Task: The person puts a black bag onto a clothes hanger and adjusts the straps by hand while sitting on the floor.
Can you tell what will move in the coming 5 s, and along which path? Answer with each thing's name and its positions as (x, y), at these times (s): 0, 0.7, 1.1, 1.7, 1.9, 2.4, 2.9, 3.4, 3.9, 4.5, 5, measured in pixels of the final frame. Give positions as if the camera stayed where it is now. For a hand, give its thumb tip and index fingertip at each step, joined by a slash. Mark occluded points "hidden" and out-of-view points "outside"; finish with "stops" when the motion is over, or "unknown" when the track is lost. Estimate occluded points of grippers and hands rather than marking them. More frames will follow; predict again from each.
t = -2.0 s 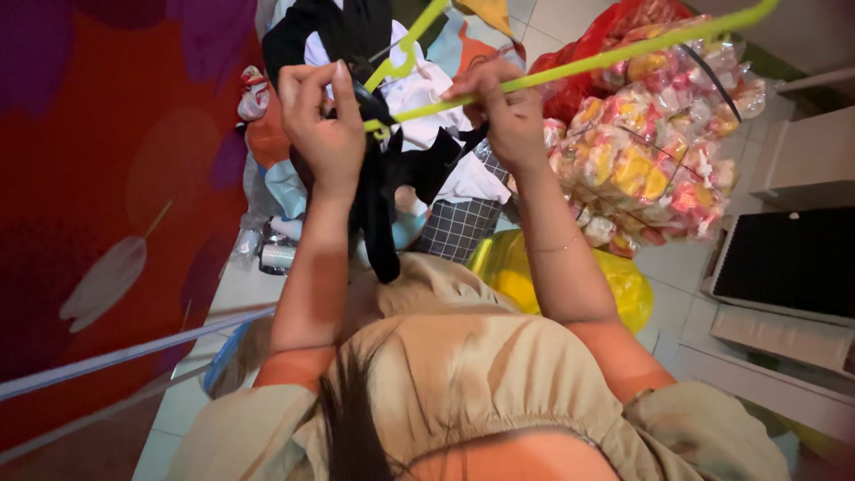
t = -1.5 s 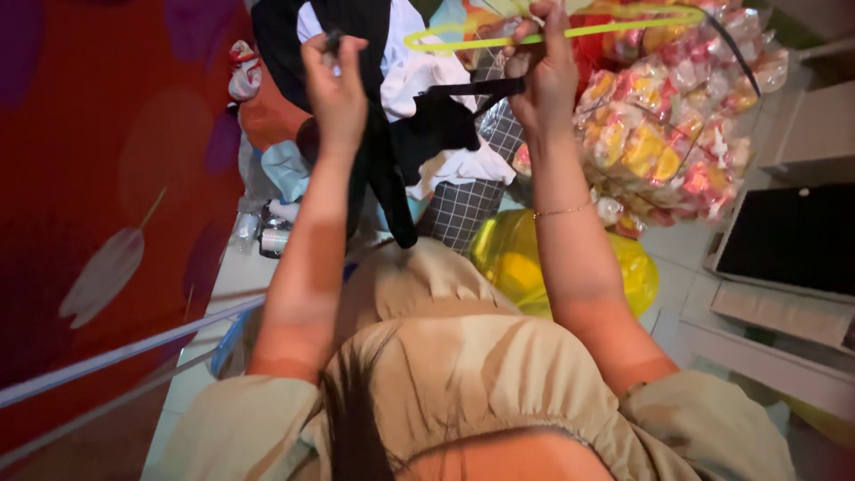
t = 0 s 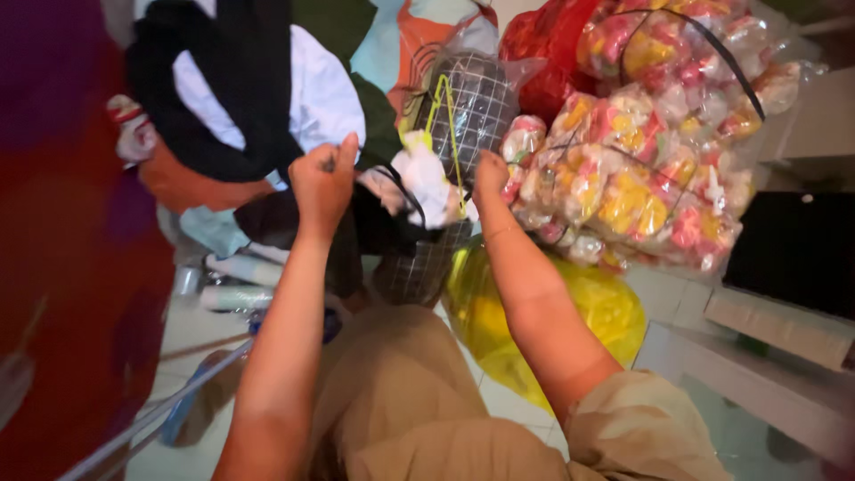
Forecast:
lime green plastic hanger: (444, 140) outside stops
thin metal wire hanger: hidden hidden (451, 85) (498, 102) (526, 109) (572, 85) (526, 97) (502, 116) (457, 98) (452, 112) (487, 48)
black strappy bra top: (398, 224) (398, 224) (398, 224) (398, 224) (398, 224) (398, 224) (398, 224) (398, 224) (490, 172) (482, 159) outside
black shorts: (334, 240) (342, 246) (332, 224) (419, 154) (441, 135) (442, 116) (424, 144) (377, 132) (366, 139) (351, 141) (388, 123)
left hand: (352, 137)/(336, 172) (404, 195)/(365, 186) (376, 185)/(361, 161) (389, 118)/(386, 112) (400, 81)/(400, 75) (420, 20)/(427, 18) (459, 73)/(446, 73) (420, 110)/(408, 120) (378, 125)/(372, 135) (362, 129)/(363, 136) (345, 61)/(340, 82)
right hand: (484, 138)/(482, 135) (479, 126)/(488, 128) (484, 110)/(485, 99) (524, 137)/(533, 103) (568, 110)/(577, 109) (658, 74)/(652, 105) (578, 51)/(577, 47) (608, 115)/(620, 114) (522, 130)/(528, 126) (502, 159)/(492, 158) (662, 54)/(669, 34)

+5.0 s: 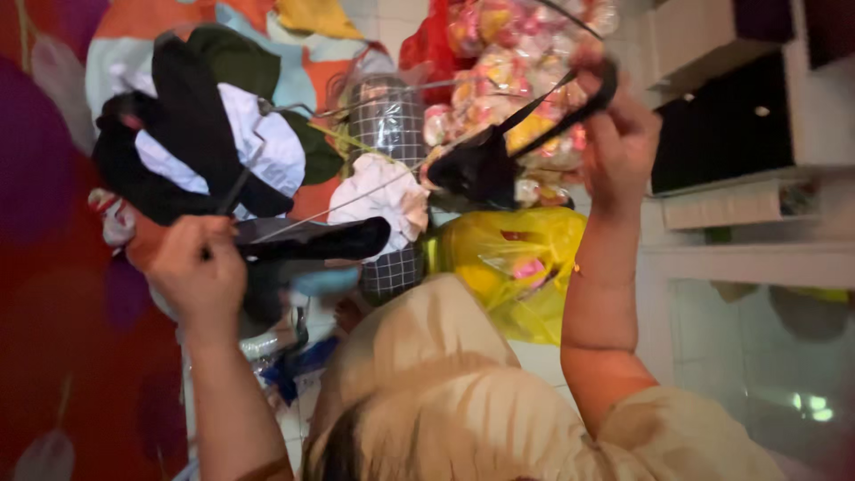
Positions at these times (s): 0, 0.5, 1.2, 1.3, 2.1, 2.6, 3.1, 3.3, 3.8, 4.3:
thin metal wire hanger: (374, 154) (377, 66) (362, 10) (352, 3) hidden hidden hidden hidden (757, 126) (662, 165)
black strappy bra top: (474, 170) (450, 65) outside outside (515, 131) (622, 90) (582, 96) (579, 87) (608, 116) (590, 124)
black shorts: (294, 254) (299, 222) (260, 185) (267, 172) (388, 113) (465, 172) (490, 242) (493, 254) (477, 168) (453, 131)
left hand: (216, 214)/(223, 231) (207, 102)/(209, 123) (146, 44)/(155, 84) (174, 25)/(178, 60) outside (531, 112)/(534, 88) (548, 210)/(514, 220) (542, 188)/(524, 200) (511, 95)/(512, 117) (520, 58)/(536, 46)
right hand: (579, 104)/(581, 80) (564, 18)/outside outside outside (673, 74)/(673, 81) (754, 99)/(751, 111) (795, 120)/(787, 137) (808, 120)/(799, 140) (801, 143)/(791, 167) (772, 219)/(755, 236)

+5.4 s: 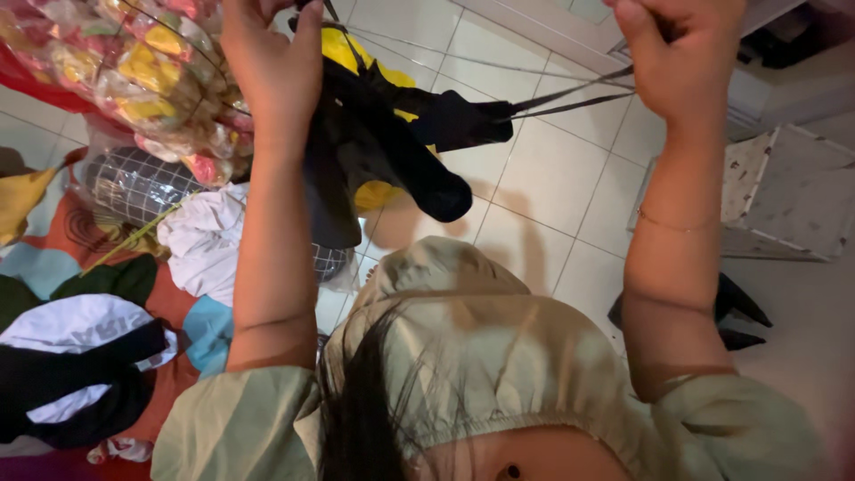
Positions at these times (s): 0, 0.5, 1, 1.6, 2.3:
thin metal wire hanger: (488, 40) (515, 41) (484, 36) (519, 61) (534, 94)
black strappy bra top: (434, 118) (445, 128) (445, 132) (470, 155) (465, 151)
black shorts: (361, 154) (343, 133) (296, 130) (338, 154) (322, 135)
left hand: outside outside outside (333, 34)/(316, 33) (331, 34)/(325, 32)
right hand: (621, 2)/(621, 10) (671, 24)/(664, 36) (764, 55)/(748, 74) (676, 87)/(666, 94) (687, 107)/(672, 111)

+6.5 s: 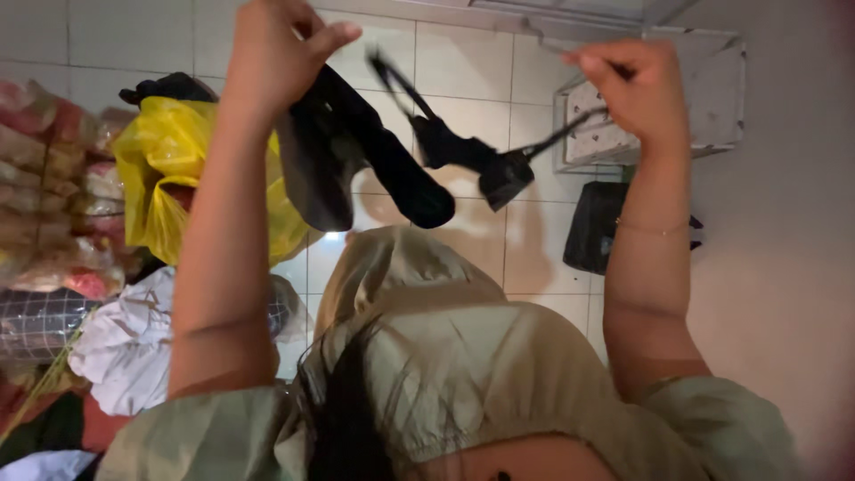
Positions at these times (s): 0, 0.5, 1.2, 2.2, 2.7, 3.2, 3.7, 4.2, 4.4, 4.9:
thin metal wire hanger: (494, 47) (508, 75) (494, 25) outside outside outside (393, 24) (384, 57) (372, 99) (373, 114)
black strappy bra top: (470, 158) (471, 136) (469, 120) (451, 116) (450, 103) (423, 21) (561, 57) (426, 91) (438, 109) (460, 118)
black shorts: hidden (338, 137) (323, 86) (348, 102) (334, 111) (320, 92) (388, 140) (409, 155) (416, 166) (421, 184)
right hand: (584, 58)/(579, 57) (674, 80)/(660, 98) (677, 35)/(658, 54) (635, 28)/(611, 39) (463, 117)/(509, 58) (489, 81)/(500, 75) (669, 52)/(629, 35) (646, 89)/(634, 59) (696, 125)/(681, 64) (635, 87)/(649, 93)

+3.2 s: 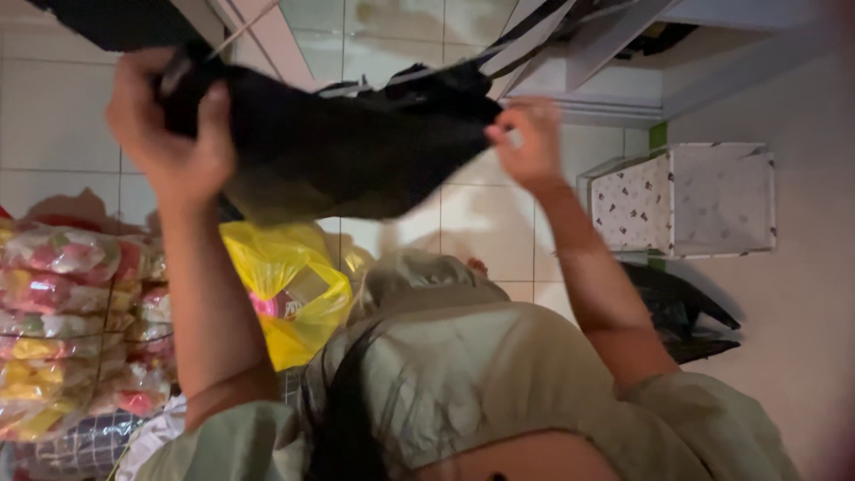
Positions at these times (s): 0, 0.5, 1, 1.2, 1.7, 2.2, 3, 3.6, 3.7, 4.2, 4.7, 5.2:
thin metal wire hanger: (387, 47) (401, 87) (395, 114) (386, 149) (387, 160) (419, 163) (397, 119) (365, 102) (369, 112) (399, 163) (368, 145) (404, 163)
black strappy bra top: (427, 84) (549, 102) (433, 140) (445, 153) (464, 159) (486, 151) (418, 162) (436, 123) (436, 121) (419, 139) (403, 155) (375, 153)
black shorts: (341, 150) (401, 183) (421, 196) (427, 204) (432, 219) (459, 203) (323, 217) (327, 202) (346, 195) (414, 191) (429, 196) (441, 168)
left hand: (223, 91)/(193, 82) (219, 144)/(207, 120) (267, 155)/(250, 159) (252, 190)/(240, 191) (266, 204)/(265, 204) (284, 191)/(301, 182) (299, 143)/(303, 150) (247, 107)/(258, 111) (250, 124)/(259, 128) (274, 215)/(287, 198) (270, 185)/(281, 182) (300, 234)/(321, 225)
right hand: (490, 132)/(500, 127) (644, 90)/(608, 80) (627, 121)/(615, 99) (677, 147)/(657, 99) (616, 120)/(631, 125) (691, 117)/(665, 100) (461, 171)/(460, 129) (464, 210)/(458, 190) (481, 190)/(482, 171) (548, 109)/(540, 98) (576, 102)/(573, 98) (571, 69)/(568, 68)

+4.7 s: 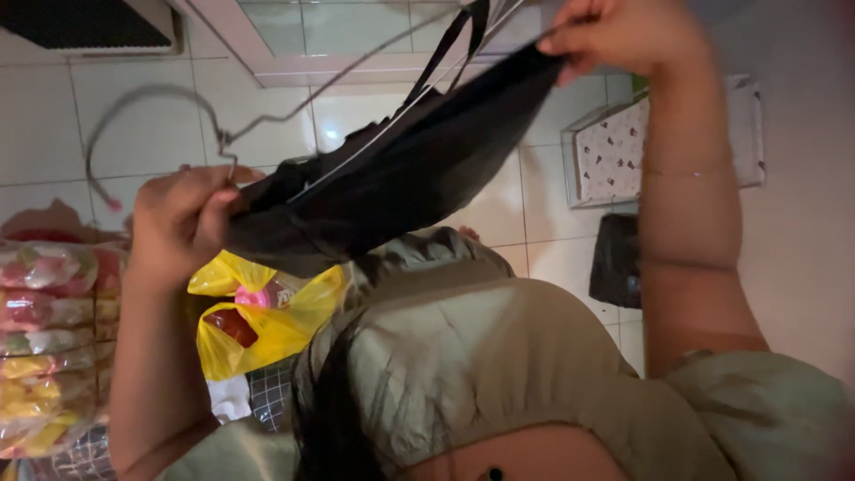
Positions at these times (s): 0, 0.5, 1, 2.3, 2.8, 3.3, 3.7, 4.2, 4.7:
thin metal wire hanger: (327, 127) (371, 142) (392, 165) (351, 135) (365, 142) (357, 155) (361, 161) (352, 170) (367, 134)
black strappy bra top: (367, 134) (338, 135) hidden (372, 152) (395, 130) (347, 125) (349, 143) (351, 164) (396, 125)
black shorts: (401, 174) (410, 143) (412, 172) (374, 194) (390, 176) (342, 177) (348, 200) (352, 203) (368, 164)
left hand: (228, 183)/(240, 178) (271, 230)/(291, 218) (270, 263)/(295, 254) (246, 144)/(251, 142) (370, 182)/(374, 153) (449, 154)/(457, 135) (464, 161)/(463, 150) (456, 187)/(446, 177) (455, 204)/(456, 161)
right hand: (546, 53)/(544, 49) (537, 17)/(534, 16) unknown

